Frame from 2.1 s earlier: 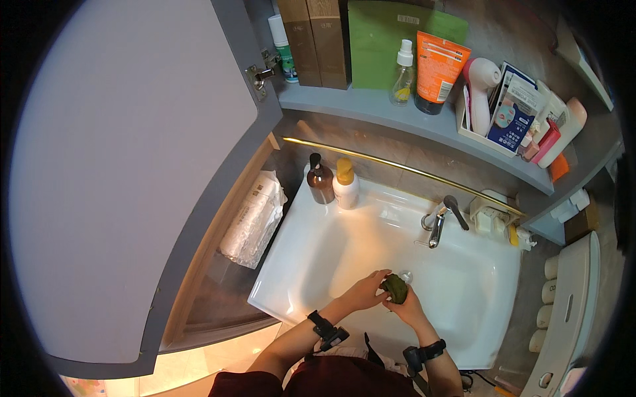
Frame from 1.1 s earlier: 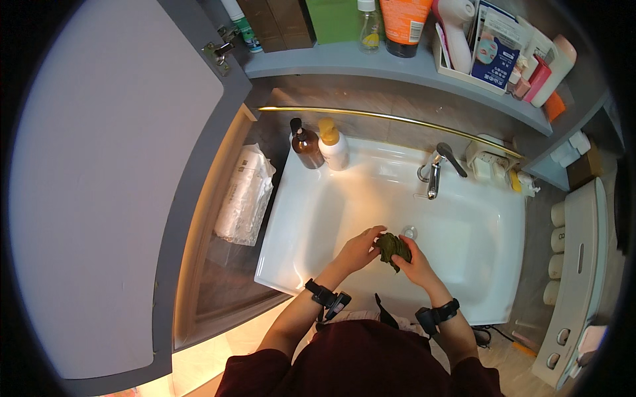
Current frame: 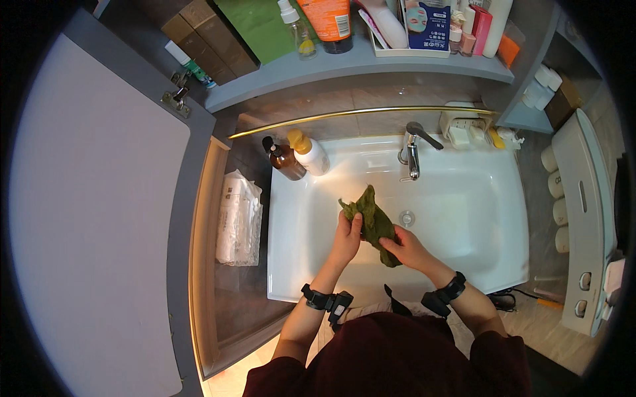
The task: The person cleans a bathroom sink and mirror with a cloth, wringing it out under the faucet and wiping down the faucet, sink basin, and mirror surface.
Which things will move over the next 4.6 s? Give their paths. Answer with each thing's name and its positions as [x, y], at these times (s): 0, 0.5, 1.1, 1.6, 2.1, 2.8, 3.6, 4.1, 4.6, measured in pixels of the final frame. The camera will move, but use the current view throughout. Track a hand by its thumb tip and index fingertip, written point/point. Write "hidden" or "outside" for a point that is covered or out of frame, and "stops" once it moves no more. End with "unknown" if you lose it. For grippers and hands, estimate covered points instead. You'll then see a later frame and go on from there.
dark green cloth: [373, 222] [385, 226] [385, 228] [389, 239] [388, 232] [393, 238] [402, 227] [387, 240] [312, 214]
left hand: [362, 216]/[360, 211] [374, 227]/[369, 213] [369, 226]/[361, 223] [373, 223]/[364, 220] [369, 240]/[368, 224] [362, 235]/[356, 236] [393, 242]/[390, 226] [385, 222]/[379, 213] [313, 208]/[294, 200]
right hand: [381, 240]/[380, 234] [396, 231]/[394, 233] [401, 232]/[404, 233] [406, 229]/[411, 223] [416, 243]/[418, 225] [425, 238]/[427, 238] [413, 220]/[406, 214] [392, 231]/[382, 218] [347, 212]/[347, 190]

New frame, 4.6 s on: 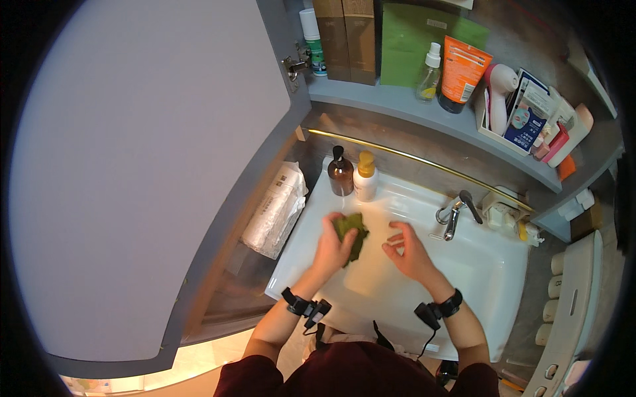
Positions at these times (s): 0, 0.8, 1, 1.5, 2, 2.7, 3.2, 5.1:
dark green cloth: [351, 234] [340, 171] [340, 170] [341, 220] [370, 262] [367, 270] [364, 259] [289, 202]
left hand: [355, 230]/[339, 215] [340, 155]/[335, 148] [329, 153]/[326, 149] [330, 207]/[326, 202] [367, 248]/[364, 238] [366, 260]/[355, 256] [348, 250]/[340, 236] [265, 279]/[257, 268]
right hand: [385, 246]/[392, 226] [363, 161]/[366, 149] [364, 162]/[368, 149] [367, 163]/[374, 148] [368, 264]/[372, 238] [372, 270]/[371, 248] [368, 258]/[372, 237] [285, 215]/[285, 192]

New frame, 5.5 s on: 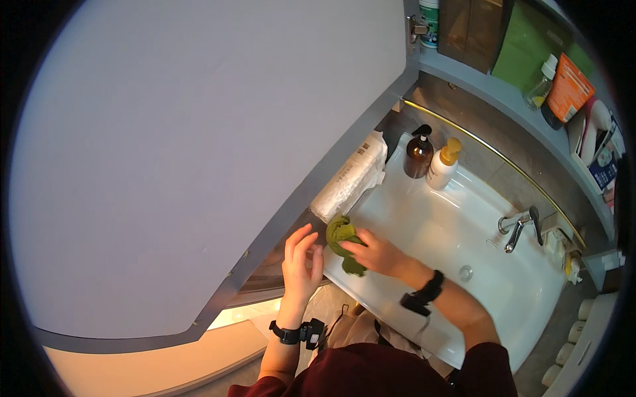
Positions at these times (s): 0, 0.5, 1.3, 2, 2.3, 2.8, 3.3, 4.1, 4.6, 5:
dark green cloth: [344, 241] [349, 236] [358, 239] [398, 185] [350, 254] [428, 330] [509, 366] [529, 268] [478, 274] [509, 224]
left hand: [318, 247]/[315, 234] [311, 250]/[308, 238] [308, 253]/[306, 240] [326, 261]/[327, 249] [339, 253]/[341, 239] [429, 255]/[442, 245] [484, 274]/[495, 268] [465, 261]/[473, 252] [450, 253]/[459, 243] [452, 256]/[462, 246]
right hand: [357, 249]/[349, 231] [348, 249]/[347, 230] [343, 256]/[335, 250] [383, 198]/[382, 183] [342, 276]/[330, 266] [417, 351]/[416, 340] [501, 362]/[512, 363] [521, 259]/[528, 252] [482, 275]/[482, 263] [498, 239]/[501, 227]

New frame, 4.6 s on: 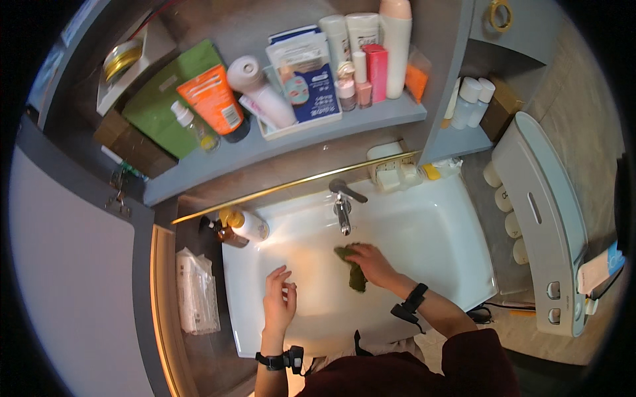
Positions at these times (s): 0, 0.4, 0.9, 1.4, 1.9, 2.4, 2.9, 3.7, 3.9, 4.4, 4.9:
dark green cloth: [355, 263] [337, 207] [331, 216] [349, 203] [353, 201] [354, 200] [356, 199] [335, 292] [341, 294] [343, 300] [340, 288]
left hand: [293, 284]/[291, 273] [292, 287]/[290, 275] [286, 290]/[284, 282] [287, 288]/[285, 280] [286, 296]/[283, 290] [289, 298]/[286, 290] [288, 298]/[284, 291] [332, 297]/[325, 281] [331, 299]/[326, 292] [331, 298]/[323, 288] [307, 289]/[307, 285]
right hand: [361, 259]/[348, 253] [339, 227]/[333, 217] [337, 223]/[332, 215] [358, 210]/[354, 204] [363, 207]/[355, 199] [366, 210]/[357, 201] [372, 215]/[360, 203] [341, 296]/[332, 280] [351, 297]/[345, 277] [353, 299]/[354, 289] [369, 279]/[369, 273]

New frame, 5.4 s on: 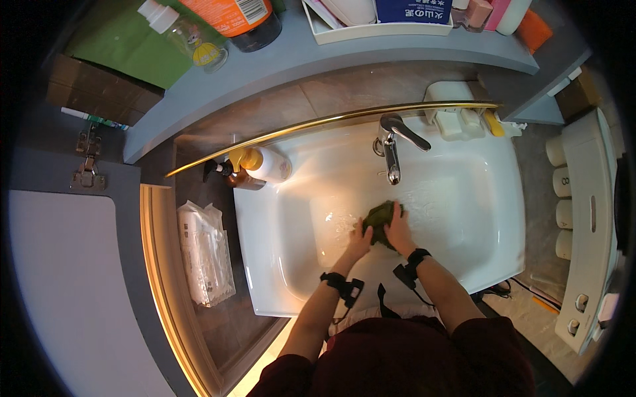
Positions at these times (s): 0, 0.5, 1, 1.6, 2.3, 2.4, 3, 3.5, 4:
dark green cloth: [382, 221] [360, 234] [370, 245] [375, 249] [378, 246] [379, 247] [356, 239] [357, 244] [375, 224]
left hand: [368, 226]/[355, 218] [349, 214]/[358, 216] [352, 231]/[349, 232] [334, 249]/[334, 246] [343, 266]/[338, 254] [341, 256]/[335, 245] [345, 221]/[362, 228] [347, 217]/[359, 224] [346, 240]/[331, 225]
right hand: [386, 222]/[396, 203] [349, 248]/[354, 247] [384, 237]/[391, 235] [418, 245]/[417, 237] [419, 241]/[420, 237] [412, 233]/[416, 224] [354, 240]/[357, 231] [355, 229]/[361, 236] [404, 217]/[416, 198]

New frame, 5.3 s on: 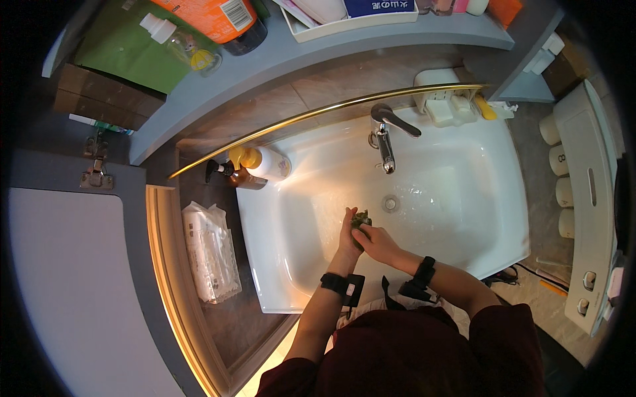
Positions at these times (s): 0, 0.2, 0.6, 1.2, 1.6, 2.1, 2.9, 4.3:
dark green cloth: [361, 223] [358, 222] [372, 224] [373, 218] [380, 221] [370, 226] [367, 235] [361, 231]
left hand: [344, 209]/[358, 210] [346, 213]/[358, 214] [358, 232]/[350, 220] [361, 249]/[356, 222] [369, 243]/[364, 213] [367, 239]/[375, 220] [358, 214]/[361, 203] [356, 219]/[362, 218]
right hand: [354, 233]/[359, 238] [352, 227]/[364, 236] [391, 213]/[396, 210] [393, 234]/[385, 217] [398, 230]/[393, 215] [387, 215]/[385, 220] [370, 215]/[359, 219] [362, 227]/[367, 225]

